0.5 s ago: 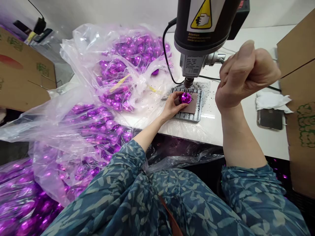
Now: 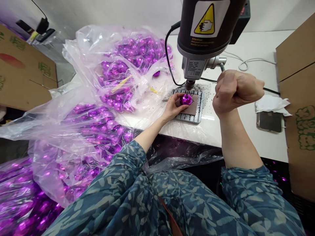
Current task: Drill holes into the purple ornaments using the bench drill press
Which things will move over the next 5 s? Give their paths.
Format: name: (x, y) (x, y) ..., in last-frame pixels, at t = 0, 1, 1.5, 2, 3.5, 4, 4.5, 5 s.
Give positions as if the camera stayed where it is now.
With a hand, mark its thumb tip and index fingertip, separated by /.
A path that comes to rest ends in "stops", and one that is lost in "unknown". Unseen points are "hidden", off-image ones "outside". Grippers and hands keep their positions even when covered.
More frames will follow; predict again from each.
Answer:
drill press feed lever: (222, 67) (228, 57) (229, 53) (231, 51) (229, 58) (228, 59) (224, 63) (223, 67)
shiny purple ball ornament: (187, 100) (170, 143) hidden hidden hidden hidden hidden hidden
left hand: (189, 106)/(185, 95) (180, 135)/(176, 127) (169, 78)/(166, 77) (160, 77)/(158, 79) (187, 103)/(182, 93) (189, 107)/(185, 95) stops
right hand: (230, 72)/(227, 89) outside/(263, 13) outside/(251, 34) unknown

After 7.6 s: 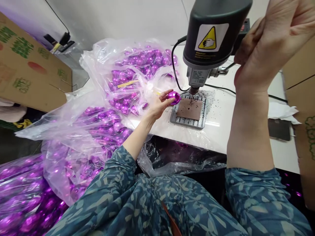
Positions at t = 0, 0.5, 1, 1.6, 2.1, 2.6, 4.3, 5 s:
drill press feed lever: (230, 66) (231, 67) (230, 68) (226, 73) (225, 77) (225, 76) (230, 66) (230, 66)
shiny purple ball ornament: (173, 98) (187, 104) (191, 106) (191, 105) (191, 105) (191, 105) hidden hidden
left hand: (175, 97)/(173, 91) (189, 108)/(186, 98) (194, 112)/(190, 101) (194, 112)/(189, 101) (194, 112)/(189, 101) (194, 112)/(189, 101) (141, 105)/(143, 98) (164, 94)/(171, 97)
right hand: outside/(270, 32) outside/(275, 26) outside/(280, 28) (258, 57)/(239, 86) (234, 81)/(230, 100) (238, 71)/(229, 92) outside/(265, 23) outside/(260, 25)

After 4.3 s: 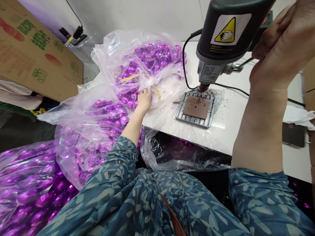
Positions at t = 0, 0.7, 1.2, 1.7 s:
shiny purple ball ornament: hidden (176, 99) (191, 99) (197, 103)
left hand: (147, 100)/(150, 93) (172, 90)/(179, 94) (192, 96)/(187, 96) (200, 108)/(194, 99)
right hand: outside/(292, 15) outside/(287, 17) outside/(311, 11) outside/(300, 9)

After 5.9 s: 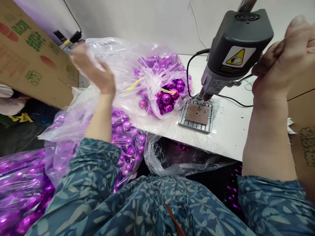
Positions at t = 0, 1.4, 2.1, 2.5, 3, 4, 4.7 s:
drill press feed lever: (246, 77) (244, 79) (245, 79) (245, 81) (241, 86) (246, 82) (247, 80)
shiny purple ball ornament: hidden (195, 108) (203, 110) (203, 110) (203, 110) (201, 111) (193, 152)
left hand: (108, 55)/(101, 53) (193, 108)/(185, 105) (199, 118)/(197, 107) (201, 116)/(197, 107) (202, 116)/(197, 108) (200, 116)/(195, 108) (168, 96)/(168, 88)
right hand: (305, 16)/(283, 54) (312, 11)/(285, 46) (299, 7)/(284, 47) (305, 27)/(283, 62) (273, 76)/(255, 102) (308, 28)/(274, 71) (314, 20)/(274, 64)

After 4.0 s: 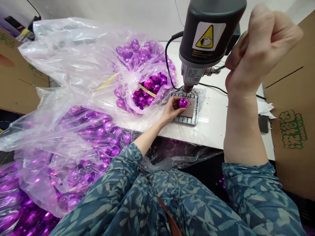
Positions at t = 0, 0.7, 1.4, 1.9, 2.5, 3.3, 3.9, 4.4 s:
drill press feed lever: (222, 68) (222, 65) (223, 67) (223, 68) (222, 70) (220, 74) (224, 64) (223, 65)
shiny purple ball ornament: (183, 103) (172, 149) hidden hidden hidden hidden hidden hidden
shiny purple ball ornament: hidden hidden (173, 100) (182, 101) (185, 103) (184, 103) (174, 147) hidden
left hand: (186, 108)/(180, 100) (153, 89)/(152, 80) (174, 99)/(171, 94) (184, 105)/(180, 97) (187, 108)/(184, 98) (188, 108)/(184, 99) (162, 88)/(162, 92) (159, 77)/(157, 76)
right hand: outside/(252, 52) outside/(251, 43) (291, 8)/(254, 45) outside/(250, 47) (273, 19)/(243, 67) (234, 67)/(225, 91) outside/(257, 27) outside/(256, 33)

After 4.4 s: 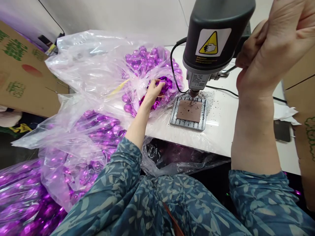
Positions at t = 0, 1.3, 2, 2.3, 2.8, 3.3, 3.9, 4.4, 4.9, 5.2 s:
drill press feed lever: (231, 69) (231, 70) (231, 71) (229, 75) (227, 77) (225, 81) (231, 69) stops
shiny purple ball ornament: hidden (190, 105) (191, 108) (191, 107) (192, 107) (191, 107) (178, 136) (180, 154) hidden hidden
shiny purple ball ornament: hidden hidden hidden hidden hidden hidden hidden hidden (159, 84) (177, 104)
left hand: (164, 82)/(163, 81) (190, 107)/(187, 101) (193, 112)/(189, 102) (193, 112)/(189, 102) (193, 112)/(189, 102) (193, 112)/(188, 102) (184, 124)/(178, 119) (162, 94)/(164, 86) (162, 87)/(158, 76) (178, 99)/(175, 97)
right hand: outside/(268, 34) outside/(278, 30) outside/(267, 46) (283, 24)/(250, 74) (248, 72)/(236, 96) (228, 96)/(227, 106) outside/(264, 35) outside/(266, 40) outside/(276, 39) outside/(272, 41)

